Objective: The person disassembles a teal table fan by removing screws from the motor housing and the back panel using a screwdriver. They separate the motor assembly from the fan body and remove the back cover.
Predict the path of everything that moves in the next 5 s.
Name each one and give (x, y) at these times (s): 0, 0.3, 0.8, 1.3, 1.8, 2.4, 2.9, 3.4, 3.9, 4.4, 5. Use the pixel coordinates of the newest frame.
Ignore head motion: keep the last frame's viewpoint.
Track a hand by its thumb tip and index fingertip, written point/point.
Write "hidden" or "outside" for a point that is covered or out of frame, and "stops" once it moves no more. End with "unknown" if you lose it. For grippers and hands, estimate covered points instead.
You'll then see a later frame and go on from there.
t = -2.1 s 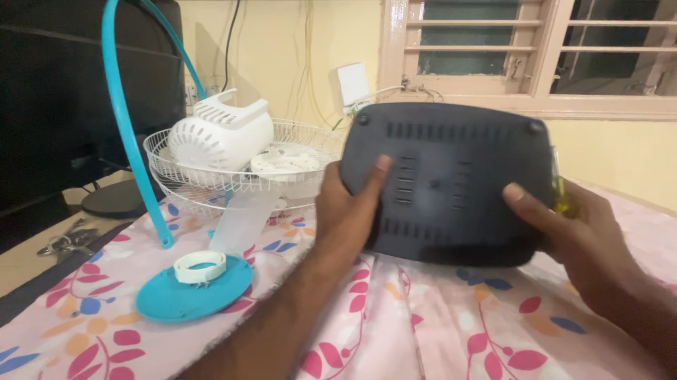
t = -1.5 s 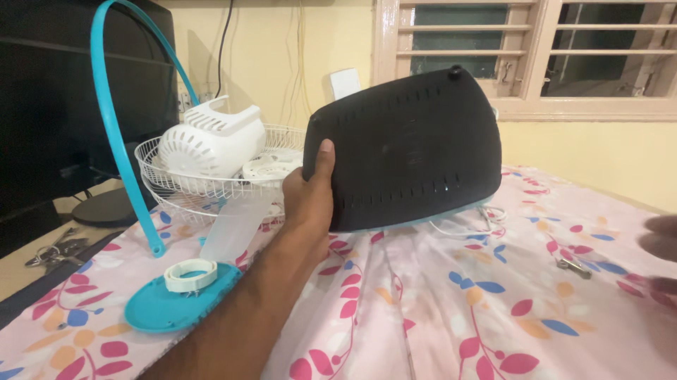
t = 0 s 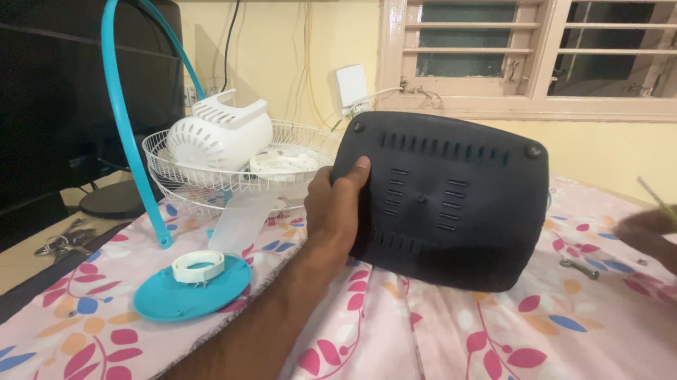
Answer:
teal table fan body with black base: (436, 201) (435, 200) (456, 185) (475, 195) (450, 199) (518, 162) (553, 141) (587, 122) (523, 134) (465, 186) (475, 188)
yellow-handled screwdriver: (664, 207) (563, 221) (560, 181) (583, 217) (600, 204) (619, 189) (620, 182) (621, 175) (621, 168) (575, 179) (428, 235)
left hand: (361, 164)/(352, 177) (360, 199)/(359, 182) (389, 204)/(380, 164) (424, 225)/(387, 184) (370, 219)/(379, 175) (404, 268)/(394, 235) (424, 264)/(401, 256) (399, 247)/(386, 232) (395, 242)/(387, 236) (395, 191)/(399, 195) (401, 198)/(409, 219)
right hand: (573, 251)/(581, 243) (501, 239)/(515, 234) (512, 202)/(523, 204) (552, 202)/(539, 202) (530, 244)/(508, 207) (600, 150)/(572, 167) (623, 143)/(580, 172) (630, 145)/(589, 169) (609, 132)/(576, 156) (554, 172)/(534, 186) (439, 255)/(432, 257)

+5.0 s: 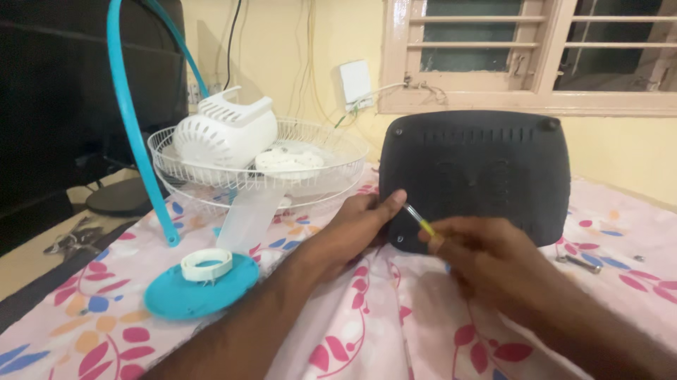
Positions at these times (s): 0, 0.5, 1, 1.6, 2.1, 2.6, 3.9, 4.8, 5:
teal table fan body with black base: (474, 182) (469, 182) (466, 183) (468, 182) (467, 182) (467, 181) (468, 185) (491, 184) (489, 185)
yellow-handled screwdriver: (427, 228) (428, 256) (418, 257) (414, 258) (415, 260) (411, 254) hidden (454, 264) (455, 267)
left hand: (400, 192)/(408, 212) (397, 194)/(407, 212) (386, 192)/(397, 209) (385, 190)/(397, 205) (386, 189)/(399, 205) (385, 189)/(397, 206) (390, 197)/(390, 210) (418, 193)/(411, 199) (422, 197)/(413, 217)
right hand: (438, 248)/(431, 250) (439, 272)/(448, 273) (434, 271)/(445, 281) (421, 264)/(435, 270) (422, 269)/(435, 274) (419, 260)/(432, 272) (399, 257)/(423, 257) (443, 261)/(458, 267) (436, 260)/(453, 263)

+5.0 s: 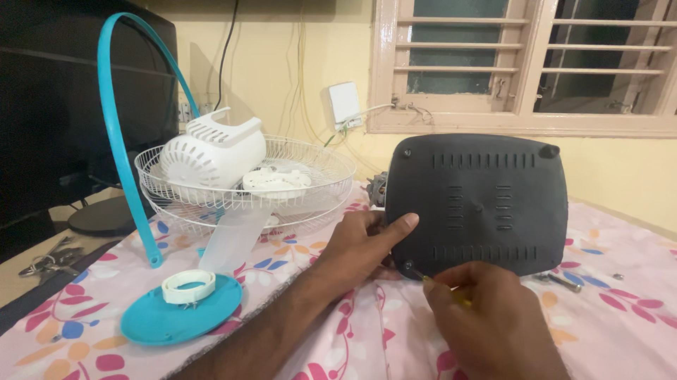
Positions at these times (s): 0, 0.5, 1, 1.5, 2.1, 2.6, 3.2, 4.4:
right hand: (428, 282)/(445, 285) (432, 279)/(437, 279) (433, 275)/(432, 267) (447, 299)/(453, 289) (447, 297)/(454, 306) (441, 297)/(442, 292) (438, 296)/(439, 289) (438, 296)/(439, 287)

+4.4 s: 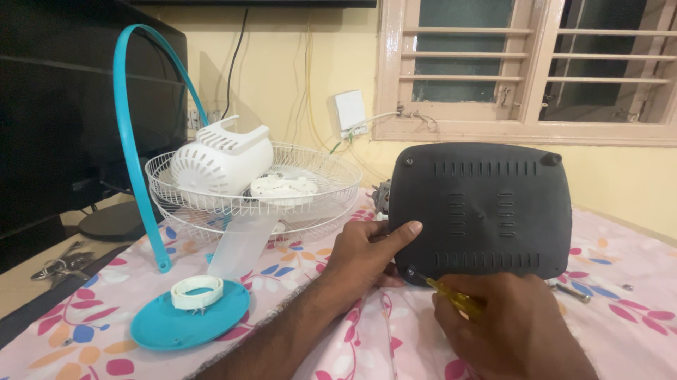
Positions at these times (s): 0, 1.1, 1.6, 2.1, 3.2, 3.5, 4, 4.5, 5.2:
right hand: (445, 305)/(446, 296) (443, 302)/(442, 296) (448, 303)/(463, 310) (437, 293)/(440, 284) (434, 303)/(432, 289) (433, 289)/(432, 264) (433, 277)/(438, 271) (447, 287)/(463, 286) (439, 284)/(453, 284)

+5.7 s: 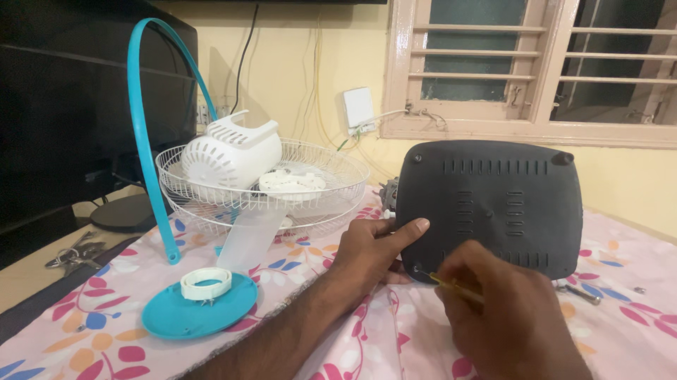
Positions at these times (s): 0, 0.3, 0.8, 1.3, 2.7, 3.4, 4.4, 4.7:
teal table fan body with black base: (489, 213) (489, 213) (489, 212) (489, 213) (469, 212) stops
yellow-handled screwdriver: (453, 287) (442, 279) (463, 292) (460, 290) (598, 177) (587, 167) (583, 151) (606, 147)
left hand: (420, 222)/(420, 237) (420, 223)/(419, 237) (421, 223)/(421, 237) (421, 223)/(422, 239) (406, 215)/(392, 214) (415, 227)/(397, 205) stops
right hand: (447, 288)/(453, 271) (455, 281)/(461, 263) (451, 284)/(462, 283) (432, 287)/(450, 277) (599, 186)/(610, 181) (591, 167)/(604, 179) (585, 147)/(613, 122) (582, 161)/(600, 127)

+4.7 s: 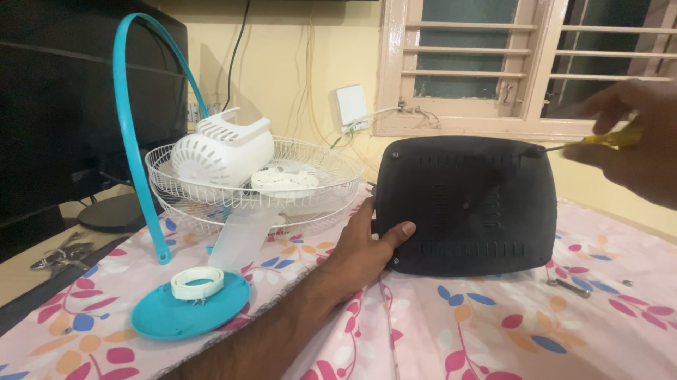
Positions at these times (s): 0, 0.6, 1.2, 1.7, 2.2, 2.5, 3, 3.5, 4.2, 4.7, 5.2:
teal table fan body with black base: (465, 206) (465, 206) (465, 206) (465, 207) (461, 205) (448, 201) (439, 202) (431, 196) (432, 196) (443, 199) (441, 199)
yellow-handled screwdriver: (597, 140) (608, 138) (596, 140) (583, 151) (585, 157) (566, 159) (536, 186) (514, 181) (524, 182) (561, 177) (584, 160)
left hand: (413, 223)/(387, 199) (411, 224)/(392, 198) (410, 227)/(389, 201) (410, 227)/(394, 199) (402, 224)/(386, 199) (392, 221)/(384, 201) (386, 208)/(379, 190) (378, 209)/(372, 193) (372, 221)/(372, 197) (376, 225)/(370, 195) (374, 225)/(366, 195)
right hand: (573, 154)/(591, 120) (574, 150)/(593, 126) (570, 151)/(582, 129) (583, 142)/(601, 158) (568, 160)/(577, 158) (555, 159)/(560, 155) (527, 189)/(533, 182) (504, 185)/(510, 172) (510, 179)/(512, 168) (544, 174)/(564, 173) (569, 163)/(596, 156)

